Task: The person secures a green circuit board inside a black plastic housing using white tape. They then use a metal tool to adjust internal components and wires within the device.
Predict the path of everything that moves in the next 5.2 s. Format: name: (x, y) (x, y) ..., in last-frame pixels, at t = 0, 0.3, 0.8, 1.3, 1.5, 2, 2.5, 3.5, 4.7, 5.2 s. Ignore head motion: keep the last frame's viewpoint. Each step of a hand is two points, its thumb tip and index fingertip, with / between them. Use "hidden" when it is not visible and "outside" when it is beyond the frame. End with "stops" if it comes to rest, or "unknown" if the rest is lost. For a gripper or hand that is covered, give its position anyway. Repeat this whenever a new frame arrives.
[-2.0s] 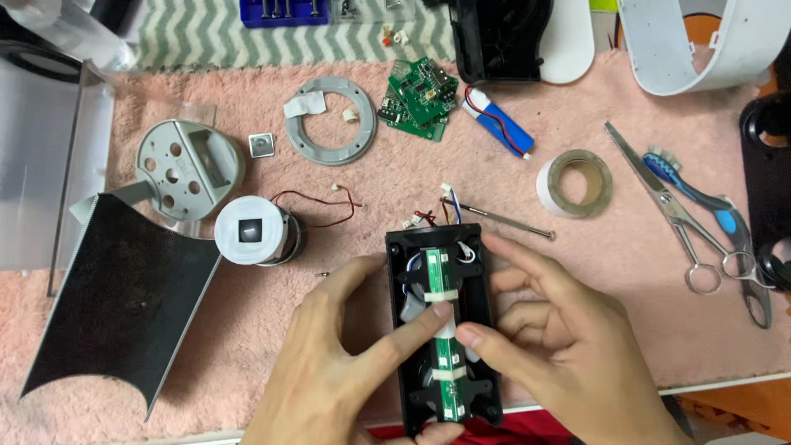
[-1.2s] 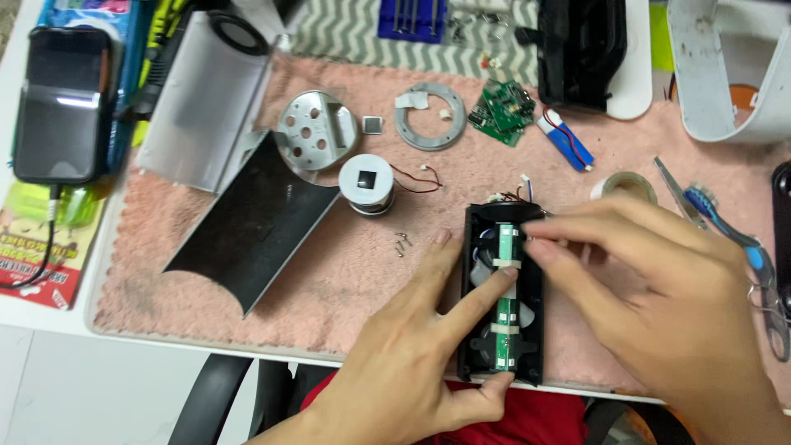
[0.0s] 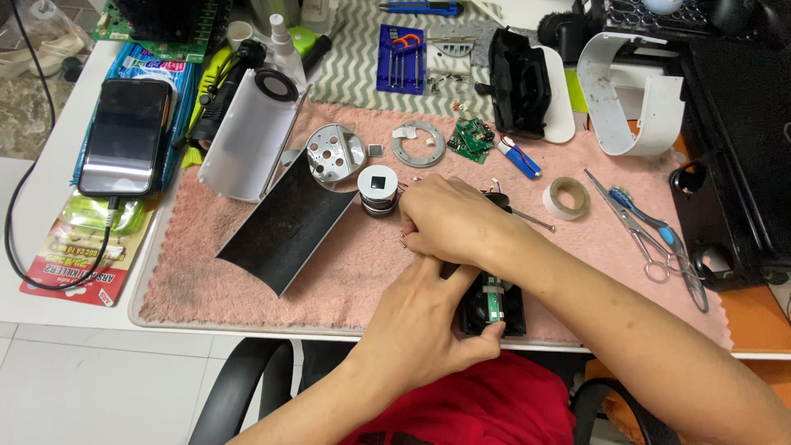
small metal screw: hidden hidden hidden hidden (407, 229) (499, 210) (507, 228) hidden hidden hidden
left hand: (496, 330)/(482, 263) (499, 329)/(490, 255) (496, 327)/(483, 271) (501, 326)/(489, 274) (497, 327)/(491, 263) (494, 327)/(497, 245) stops
right hand: (420, 236)/(424, 242) (414, 237)/(407, 232) (421, 234)/(411, 240) (424, 234)/(425, 240) (417, 231)/(417, 231) (506, 208)/(502, 203) (515, 226)/(511, 225) (506, 234)/(526, 233) (524, 233)/(532, 242) (498, 234)/(535, 234)

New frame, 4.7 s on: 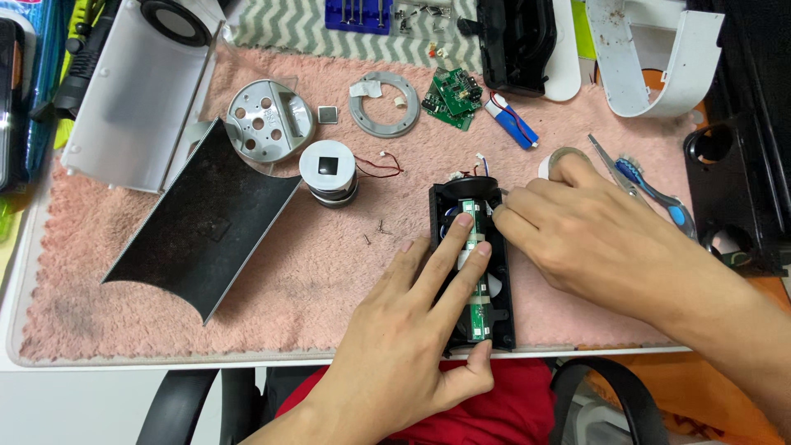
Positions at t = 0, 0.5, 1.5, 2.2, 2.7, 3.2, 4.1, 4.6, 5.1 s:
small metal screw: (384, 232) (384, 232) hidden hidden (517, 318) (504, 323) (500, 320) hidden hidden
left hand: (487, 348)/(486, 247) (485, 350)/(484, 247) (484, 352)/(475, 274) (486, 354)/(478, 262) (484, 359)/(491, 257) (482, 357)/(488, 255) (480, 358)/(481, 259) stops
right hand: (515, 226)/(525, 236) (482, 225)/(528, 224) (391, 202)/(395, 209) (428, 225)/(434, 235) (530, 329)/(511, 315) (517, 331)/(504, 320) (515, 334)/(500, 318) (522, 322)/(531, 333) (482, 324)/(525, 323)

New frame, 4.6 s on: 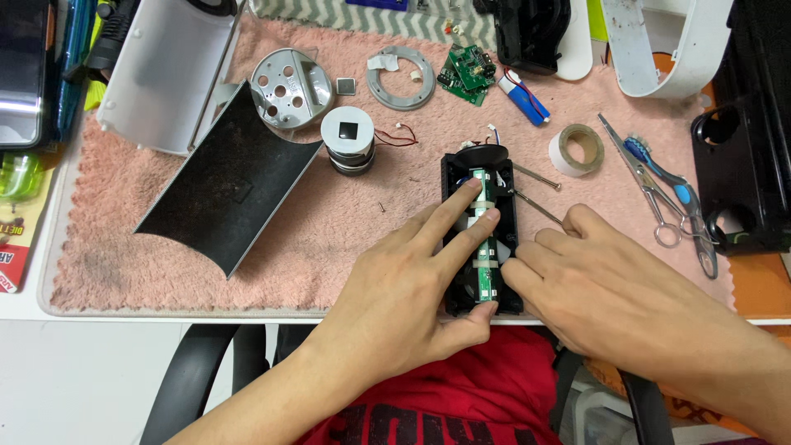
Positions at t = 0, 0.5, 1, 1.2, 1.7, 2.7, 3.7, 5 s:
small metal screw: (394, 194) hidden hidden hidden (464, 192) (461, 276) hidden hidden
left hand: (491, 310)/(496, 215) (493, 308)/(496, 214) (496, 309)/(489, 225) (494, 306)/(488, 226) (496, 301)/(484, 223) (488, 306)/(491, 214) (470, 310)/(490, 213) (486, 303)/(473, 241)
right hand: (531, 286)/(540, 296) (493, 284)/(535, 283) (430, 174)/(436, 173) (422, 176)/(433, 183) (464, 194)/(476, 187) (477, 279)/(462, 265) (461, 290)/(473, 288) (404, 200)/(417, 206)

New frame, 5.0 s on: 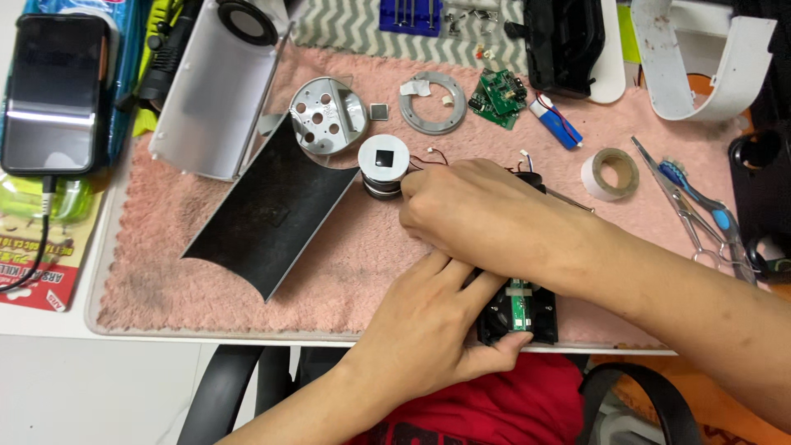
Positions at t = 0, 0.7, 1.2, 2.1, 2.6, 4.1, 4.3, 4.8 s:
thin metal precision screwdriver with dark tip: (570, 229) (570, 229) (570, 229) (570, 229) (570, 229) (631, 202) (625, 202) (630, 174)
left hand: (526, 335)/(511, 271) (536, 336)/(533, 242) (534, 336)/(533, 242) (540, 337)/(532, 246) (537, 343)/(534, 245) (544, 345)/(546, 243) stops
right hand: (437, 225)/(451, 232) (514, 207)/(503, 203) (506, 206)/(499, 205) (497, 218)/(510, 220) (545, 182)/(588, 178) (625, 207)/(620, 195) (620, 207)/(615, 194) (621, 175)/(629, 167)

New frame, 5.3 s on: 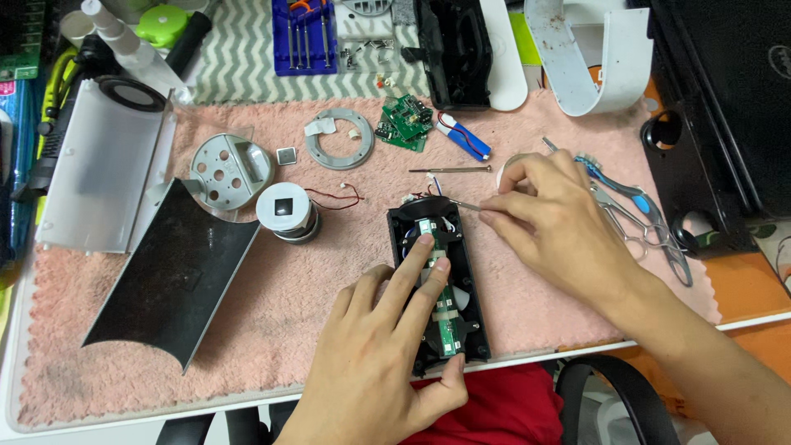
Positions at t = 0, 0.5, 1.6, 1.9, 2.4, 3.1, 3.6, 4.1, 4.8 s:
silver metal precision screwdriver: (482, 210) (524, 222) (499, 222) (477, 229) (469, 228) (468, 231) (468, 232) (464, 221) hidden
right hand: (478, 217)/(482, 206) (533, 229)/(524, 216) (501, 227)/(524, 216) (475, 233)/(538, 213) (478, 227)/(531, 211) (477, 228)/(533, 219) (481, 230)/(510, 222) (477, 224)/(478, 210) (445, 222)/(440, 232)

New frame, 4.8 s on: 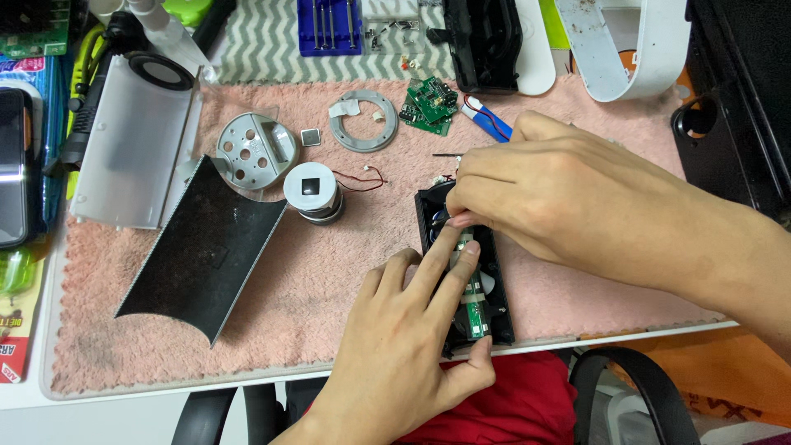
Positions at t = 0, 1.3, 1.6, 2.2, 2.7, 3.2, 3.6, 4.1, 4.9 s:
left hand: (489, 347)/(473, 250) (486, 347)/(473, 252) (487, 347)/(473, 250) (487, 346)/(469, 251) (483, 346)/(466, 256) (485, 346)/(465, 252) (484, 348)/(464, 256) (491, 348)/(467, 251) (645, 351)/(633, 289)
right hand: (473, 205)/(468, 215) (439, 220)/(505, 201) (477, 210)/(484, 205) (444, 222)/(472, 199) (430, 230)/(497, 204) (437, 226)/(501, 220) (445, 238)/(494, 218) (438, 234)/(495, 224) (696, 311)/(695, 310)

